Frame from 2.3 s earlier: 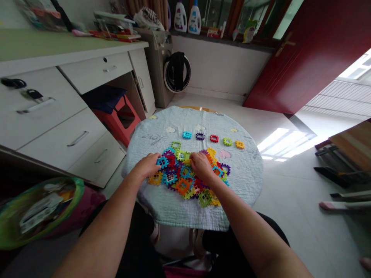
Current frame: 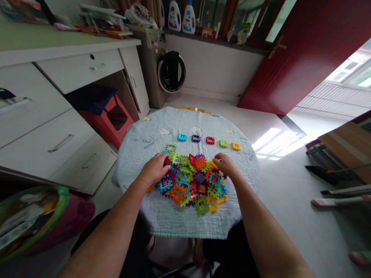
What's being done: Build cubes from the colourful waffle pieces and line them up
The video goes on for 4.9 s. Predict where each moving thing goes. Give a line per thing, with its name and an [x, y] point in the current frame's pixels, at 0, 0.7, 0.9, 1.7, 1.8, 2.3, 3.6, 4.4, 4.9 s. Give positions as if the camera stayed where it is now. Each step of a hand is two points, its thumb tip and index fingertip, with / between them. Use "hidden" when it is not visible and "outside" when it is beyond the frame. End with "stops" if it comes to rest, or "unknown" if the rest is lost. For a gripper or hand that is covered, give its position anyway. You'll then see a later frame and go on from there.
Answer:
yellow waffle piece: [213, 164] [212, 162] [212, 161] [210, 161] [213, 159] [220, 157] [239, 147] [236, 144] [235, 144]
left hand: [169, 165]/[170, 158] [169, 165]/[171, 158] [170, 165]/[171, 158] [170, 165]/[172, 158] [170, 165]/[171, 157] [169, 165]/[171, 157] [170, 156]/[170, 151] stops
right hand: [213, 160]/[214, 160] [212, 165]/[214, 160] [212, 165]/[214, 159] [209, 166]/[211, 157] [212, 163]/[213, 155] [217, 161]/[219, 152] [238, 153]/[240, 144] [235, 150]/[235, 142] [231, 149]/[232, 138]

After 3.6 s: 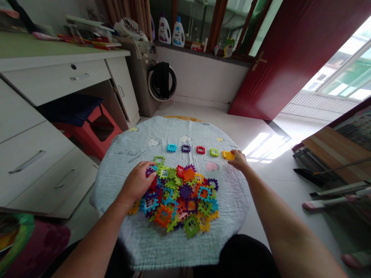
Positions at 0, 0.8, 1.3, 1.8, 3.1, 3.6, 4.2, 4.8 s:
solid orange waffle piece: [189, 175] [189, 175] [189, 175] [189, 175] [202, 174] [202, 176] [202, 176] [204, 173]
orange waffle frame piece: [164, 215] [164, 215] [164, 215] [164, 215] [164, 215] [162, 217] [173, 195] [204, 171]
right hand: [229, 162]/[230, 153] [226, 159]/[225, 151] [221, 158]/[222, 148] [191, 180]/[186, 171] [200, 183]/[204, 181] [169, 219]/[158, 212] [175, 199]/[167, 188] [207, 176]/[200, 168]

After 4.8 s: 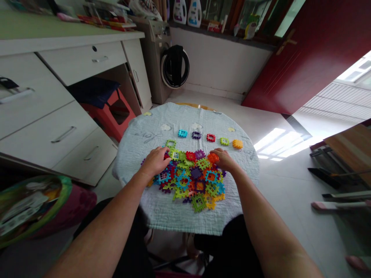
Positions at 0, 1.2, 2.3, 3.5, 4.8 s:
solid orange waffle piece: [213, 158] [189, 163] [193, 167] [168, 130] [173, 131]
orange waffle frame piece: [213, 158] [190, 163] [193, 166] [168, 130] [172, 131]
left hand: [169, 158]/[170, 152] [192, 170]/[192, 157] [193, 174]/[196, 160] [166, 135]/[168, 129] [167, 137]/[172, 131]
right hand: [216, 162]/[210, 154] [189, 170]/[187, 160] [192, 168]/[190, 163] [195, 161]/[194, 159] [199, 160]/[198, 158]

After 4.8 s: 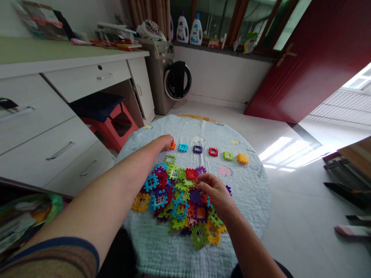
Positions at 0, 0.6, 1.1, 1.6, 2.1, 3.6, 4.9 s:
blue waffle ring piece: [180, 208] [180, 208] [180, 208] [180, 208] [180, 208] [180, 208] [181, 191]
blue waffle window piece: [151, 182] [151, 182] [151, 182] hidden hidden [152, 183] [171, 178]
left hand: [166, 152]/[172, 145] [165, 152]/[172, 141] [165, 166]/[169, 153] [157, 179]/[161, 173] [158, 174]/[161, 169] [148, 171]/[152, 163] [173, 188]/[173, 172]
right hand: [199, 184]/[198, 181] [199, 185]/[197, 182] [201, 189]/[200, 184] [217, 181]/[216, 176] [196, 199]/[192, 199] [195, 185]/[190, 182] [184, 202]/[182, 192]

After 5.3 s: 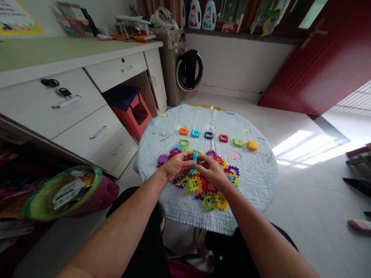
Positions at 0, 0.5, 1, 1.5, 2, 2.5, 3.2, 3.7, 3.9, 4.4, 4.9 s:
blue waffle ring piece: [195, 158] [190, 152] [164, 140] [164, 140] [173, 127] stops
blue waffle window piece: [195, 158] [190, 151] [164, 140] [164, 140] [173, 127] stops
left hand: [197, 163]/[197, 155] [194, 158]/[192, 149] [164, 147]/[165, 137] [163, 147]/[166, 139] [169, 132]/[175, 127] [169, 133]/[175, 130] [171, 144]/[177, 137] [177, 153]/[180, 146] [180, 149]/[182, 147] [163, 148]/[166, 145] [161, 166]/[166, 154]
right hand: [195, 167]/[193, 159] [195, 166]/[197, 152] [200, 164]/[199, 154] [200, 166]/[197, 157] [202, 166]/[199, 157] [203, 166]/[200, 157] [204, 167]/[201, 159] [203, 170]/[200, 162] [201, 172]/[197, 165] [203, 173]/[199, 167] [203, 176]/[201, 171]

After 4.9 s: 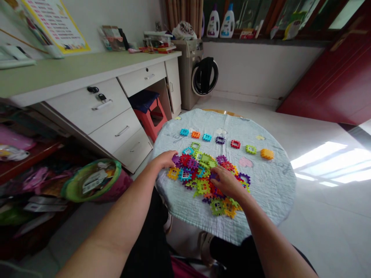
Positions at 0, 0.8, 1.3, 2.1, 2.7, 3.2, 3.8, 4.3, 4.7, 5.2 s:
purple waffle piece: [176, 159] [193, 162] [193, 158] [171, 134] [173, 129] stops
left hand: [173, 166]/[178, 155] [193, 169]/[198, 158] [190, 166]/[195, 157] [173, 141]/[174, 133] [169, 135]/[175, 128] [170, 134]/[175, 129] [169, 135]/[174, 123] [197, 180]/[206, 167] [193, 163]/[198, 159] [184, 159]/[188, 156]
right hand: [212, 179]/[210, 174] [213, 181]/[209, 176] [213, 182]/[209, 179] [213, 180]/[209, 175] [214, 180]/[210, 175] [214, 181]/[210, 175] [215, 180]/[211, 173] [217, 179]/[213, 173] [223, 177]/[219, 172] [227, 176]/[223, 173]

